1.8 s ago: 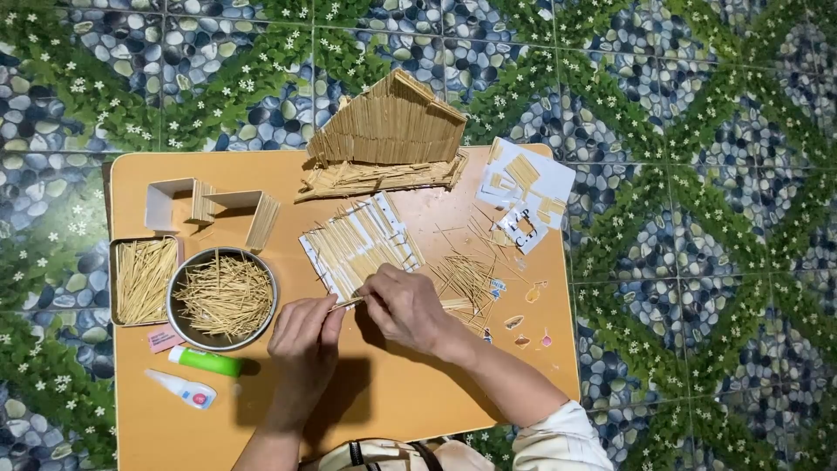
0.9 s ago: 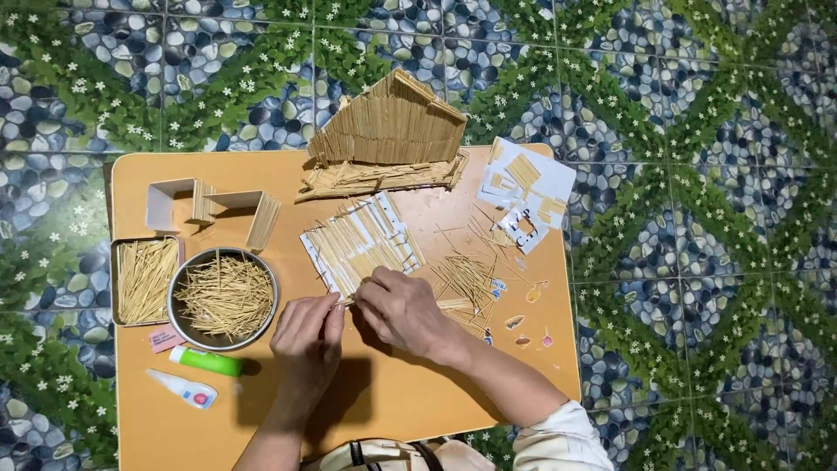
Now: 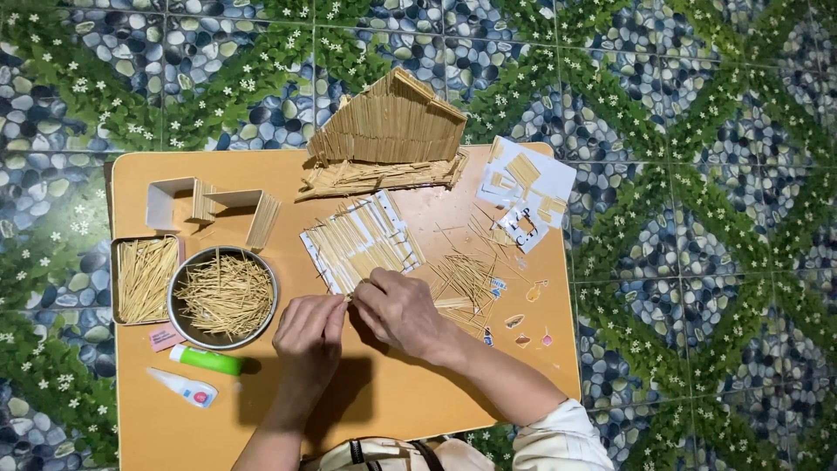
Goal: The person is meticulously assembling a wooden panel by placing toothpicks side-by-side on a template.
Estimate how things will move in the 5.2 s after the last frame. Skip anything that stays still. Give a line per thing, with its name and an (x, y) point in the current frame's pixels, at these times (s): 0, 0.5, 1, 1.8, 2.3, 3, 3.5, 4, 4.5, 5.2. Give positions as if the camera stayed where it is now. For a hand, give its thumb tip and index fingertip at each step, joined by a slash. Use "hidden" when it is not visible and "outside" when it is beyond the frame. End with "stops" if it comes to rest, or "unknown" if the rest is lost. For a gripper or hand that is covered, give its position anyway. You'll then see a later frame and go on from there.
toothpick: hidden hidden hidden hidden hidden hidden hidden (404, 310) (387, 329) (342, 302)
left hand: (339, 305)/(341, 298) (340, 306)/(341, 298) (336, 307)/(337, 300) (339, 307)/(339, 297) (343, 311)/(339, 297) (336, 308)/(337, 300) (337, 314)/(330, 291) (362, 333)/(362, 320) (372, 340)/(380, 327) (330, 304)/(331, 298)
right hand: (361, 297)/(366, 298) (362, 296)/(365, 297) (357, 296)/(363, 299) (360, 296)/(369, 300) (403, 286)/(403, 286) (403, 300)/(404, 297) (436, 300)/(432, 295) (425, 311)/(426, 309) (402, 332)/(404, 328) (406, 326)/(405, 322)

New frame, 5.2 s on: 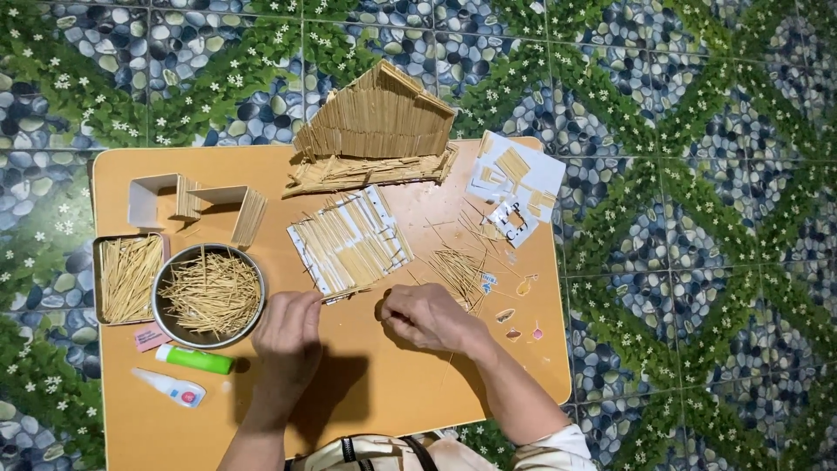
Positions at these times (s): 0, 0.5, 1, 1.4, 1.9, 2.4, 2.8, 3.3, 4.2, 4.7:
toothpick: hidden hidden (366, 330) (356, 322) (331, 301) (331, 298) hidden hidden hidden hidden
left hand: (315, 301)/(316, 295) (334, 327)/(336, 316) (356, 339)/(356, 330) (341, 327)/(341, 312) (312, 305)/(312, 300) (313, 299)/(315, 291) (310, 310)/(311, 298) (357, 332)/(366, 326) (358, 320)/(360, 316) (340, 322)/(345, 316)
right hand: (392, 322)/(391, 319) (381, 320)/(374, 312) (375, 338)/(356, 299) (375, 329)/(366, 314) (374, 325)/(368, 308) (377, 323)/(376, 315) (416, 336)/(419, 321) (404, 304)/(410, 305) (389, 323)/(397, 318) (392, 319)/(397, 312)

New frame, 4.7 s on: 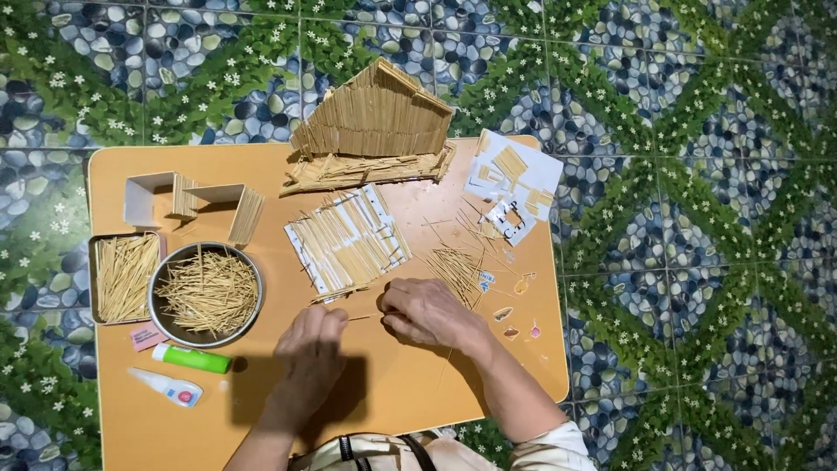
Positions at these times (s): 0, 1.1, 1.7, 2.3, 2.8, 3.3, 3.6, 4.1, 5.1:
toothpick: (358, 318) (330, 301) hidden hidden hidden hidden hidden hidden hidden
toothpick: hidden hidden hidden hidden hidden (386, 326) (376, 328) (366, 321) (329, 300)
left hand: (336, 321)/(341, 315) (316, 319)/(319, 310) (368, 342)/(365, 327) (321, 306)/(326, 296) (336, 334)/(339, 325) (365, 337)/(363, 317) (366, 337)/(367, 319) (341, 336)/(342, 328) (305, 311)/(311, 298)
right hand: (388, 318)/(393, 311) (396, 320)/(406, 319) (383, 322)/(384, 324) (382, 323)/(382, 321) (412, 324)/(421, 312) (402, 336)/(411, 323) (393, 329)/(397, 327) (395, 323)/(395, 316) (391, 334)/(398, 321)

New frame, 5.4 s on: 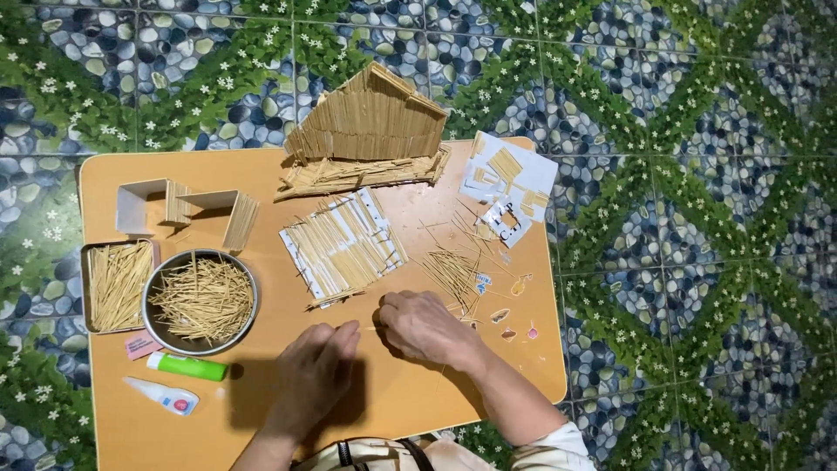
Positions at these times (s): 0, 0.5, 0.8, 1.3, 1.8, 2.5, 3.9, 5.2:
toothpick: (370, 328) (369, 329) (368, 328) (366, 326) (332, 301) hidden hidden hidden
left hand: (350, 341)/(356, 327) (350, 335)/(352, 335) (348, 328)/(347, 331) (350, 333)/(353, 326) (314, 309)/(314, 301) (323, 330)/(326, 316) (324, 326)/(323, 332) (236, 331)/(230, 325)
right hand: (391, 330)/(393, 326) (387, 328)/(388, 323) (386, 337)/(386, 330) (380, 327)/(386, 324) (376, 316)/(378, 313) (381, 331)/(385, 317) (354, 318)/(361, 321) (353, 316)/(361, 319)

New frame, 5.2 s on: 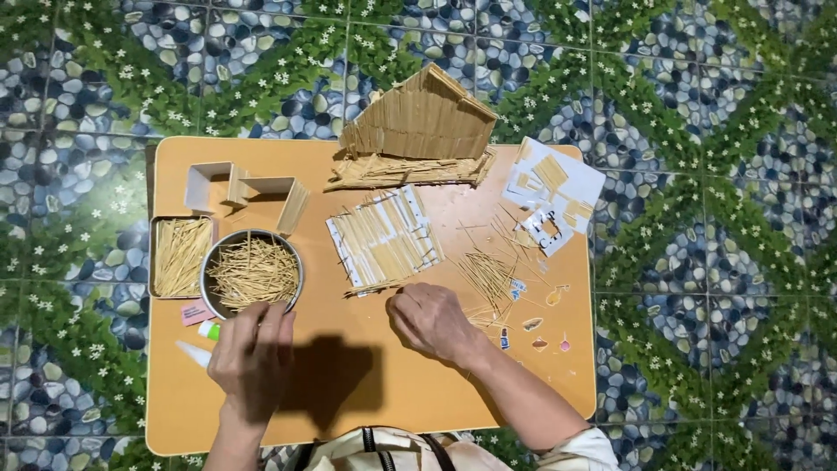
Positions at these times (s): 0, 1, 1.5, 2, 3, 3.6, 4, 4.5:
round metal tin of toothpicks: (251, 275) (106, 256) (125, 160) (165, 171) (177, 179) stops
folded white card wall piece with toothpicks: (213, 181) (213, 181) (213, 181) (213, 181) hidden (244, 262) hidden hidden
folded toothpick-covered card wall piece: (276, 194) (276, 194) (276, 194) (276, 194) (276, 194) (276, 194) (276, 194) (279, 210)
left hand: (285, 308)/(281, 301) (141, 299)/(143, 299) (148, 198)/(144, 199) (178, 215)/(177, 211) (247, 237)/(245, 237) (238, 310)/(228, 308) (293, 217)/(269, 182) (272, 221)/(270, 190)

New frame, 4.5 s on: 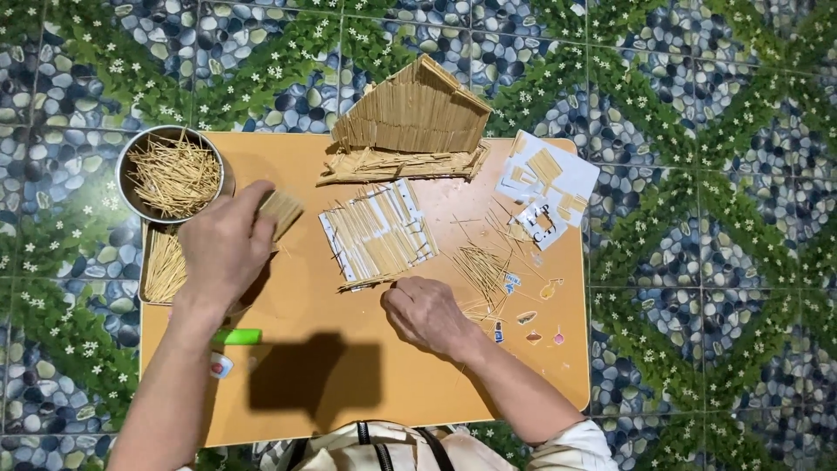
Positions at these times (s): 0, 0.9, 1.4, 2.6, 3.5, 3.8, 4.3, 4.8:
folded toothpick-covered card wall piece: (276, 209) (189, 253) (252, 222) (267, 218) stops
white template panel covered in toothpicks: (377, 233) (377, 233) (377, 233) (377, 233) (377, 233) (373, 236) (372, 252) (371, 256)
left hand: (269, 220)/(267, 189) (180, 268)/(155, 232) (246, 229)/(234, 194) (226, 310)/(217, 282) (331, 317)/(326, 305) (328, 307)/(318, 268) (325, 318)/(316, 277) (339, 350)/(341, 330)
right hand: (389, 302)/(392, 302) (287, 269)/(276, 234) (363, 362)/(359, 347) (369, 338)/(367, 330) (453, 271)/(448, 246) (437, 261)/(430, 225) (436, 284)/(425, 251) (433, 331)/(432, 310)

